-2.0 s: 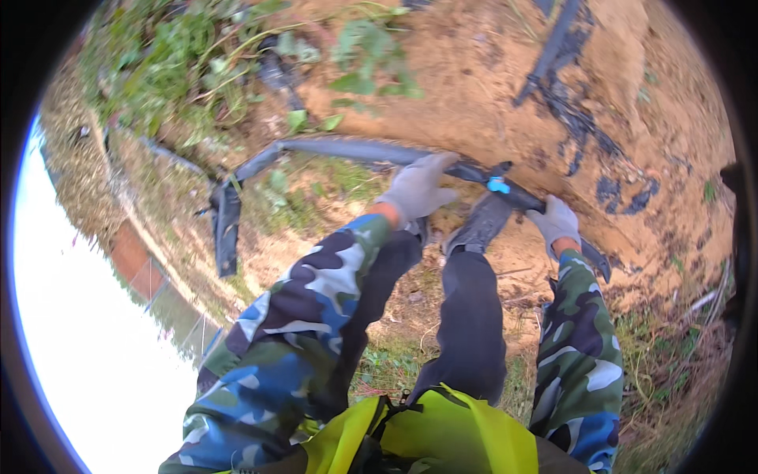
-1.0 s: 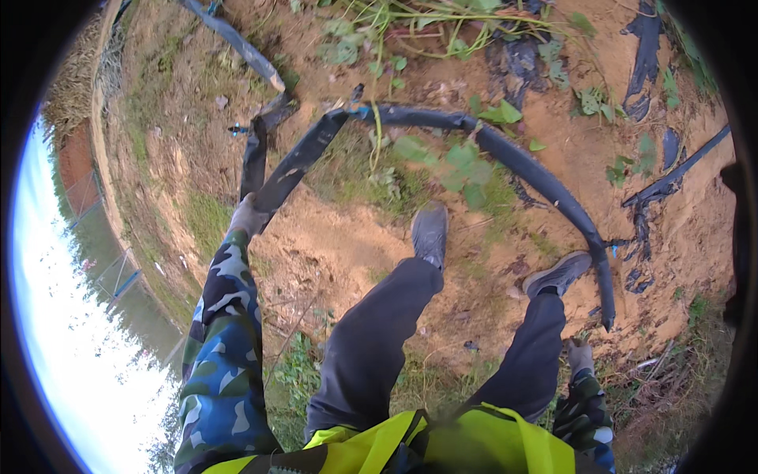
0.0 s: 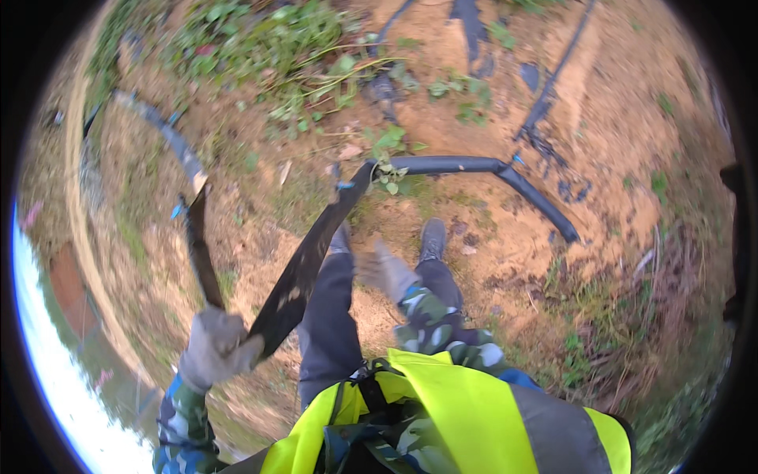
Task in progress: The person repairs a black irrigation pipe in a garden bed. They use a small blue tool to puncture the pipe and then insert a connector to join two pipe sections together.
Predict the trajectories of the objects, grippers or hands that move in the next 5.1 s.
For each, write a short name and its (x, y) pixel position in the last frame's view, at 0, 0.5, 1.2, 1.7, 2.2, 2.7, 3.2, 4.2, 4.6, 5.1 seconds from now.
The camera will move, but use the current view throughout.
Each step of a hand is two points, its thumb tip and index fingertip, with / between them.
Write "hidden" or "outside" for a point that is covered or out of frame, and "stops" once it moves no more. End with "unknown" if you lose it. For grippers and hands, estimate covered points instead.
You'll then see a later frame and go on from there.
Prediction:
black flat irrigation pipe with blue valves: (373, 169) (396, 201) (375, 206) (380, 198) (375, 194) (363, 196) (364, 195) (353, 198) (364, 186) (366, 187)
left hand: (260, 344)/(237, 348) (136, 325)/(120, 320) (300, 247)/(287, 246) (242, 227)/(240, 230) (251, 218)/(245, 222) (269, 216)/(267, 220) (267, 210)/(267, 214) (268, 216)/(267, 218) (311, 207)/(300, 209) (331, 207)/(318, 207)
right hand: (380, 239)/(361, 258) (357, 232)/(336, 222) (314, 246)/(304, 264) (530, 224)/(519, 229) (497, 193)/(500, 186) (481, 175)/(480, 182) (493, 173)/(489, 179) (492, 181)/(491, 180) (395, 183)/(396, 195) (342, 167)/(340, 183)

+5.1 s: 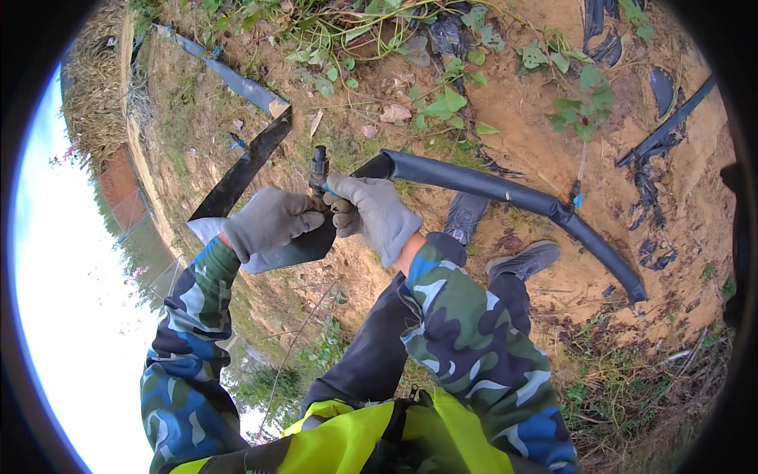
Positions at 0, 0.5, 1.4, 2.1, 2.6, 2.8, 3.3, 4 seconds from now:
black flat irrigation pipe with blue valves: (405, 166) (407, 166) (420, 144) (420, 148) (440, 148) (425, 148) (446, 148) (402, 139)
left hand: (318, 222)/(305, 216) (318, 227)/(305, 218) (371, 174)/(373, 166) (382, 159)/(379, 162) (347, 137)/(346, 135) (294, 194)/(295, 179) (275, 118)/(277, 105) (321, 147)/(319, 150)
right hand: (332, 176)/(330, 196) (333, 184)/(334, 199) (387, 183)/(388, 200) (382, 186)/(396, 188) (511, 196)/(507, 203) (570, 229)/(558, 231) (576, 222)/(562, 218) (583, 221)/(574, 218)

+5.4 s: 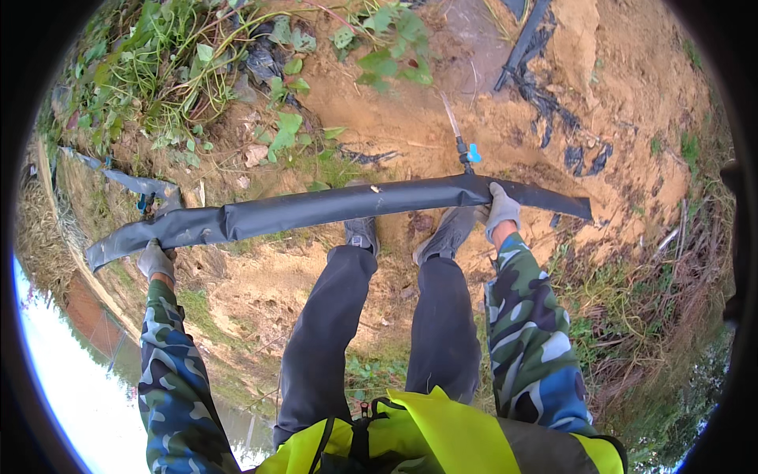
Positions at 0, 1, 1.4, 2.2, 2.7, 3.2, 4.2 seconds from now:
black flat irrigation pipe with blue valves: (261, 217) (285, 313) (366, 357) (422, 261) (354, 240) stops
left hand: (153, 236)/(158, 241) (150, 292)/(157, 301) (213, 316)/(221, 318) (360, 283)/(359, 282) (324, 286)/(326, 287) (291, 349)/(295, 349) (272, 345)/(278, 342)
right hand: (492, 182)/(486, 191) (531, 319)/(522, 321) (552, 386)/(548, 377) (487, 364)/(480, 361) (483, 360)/(477, 357) (481, 372)/(478, 373) (481, 432)/(479, 429)

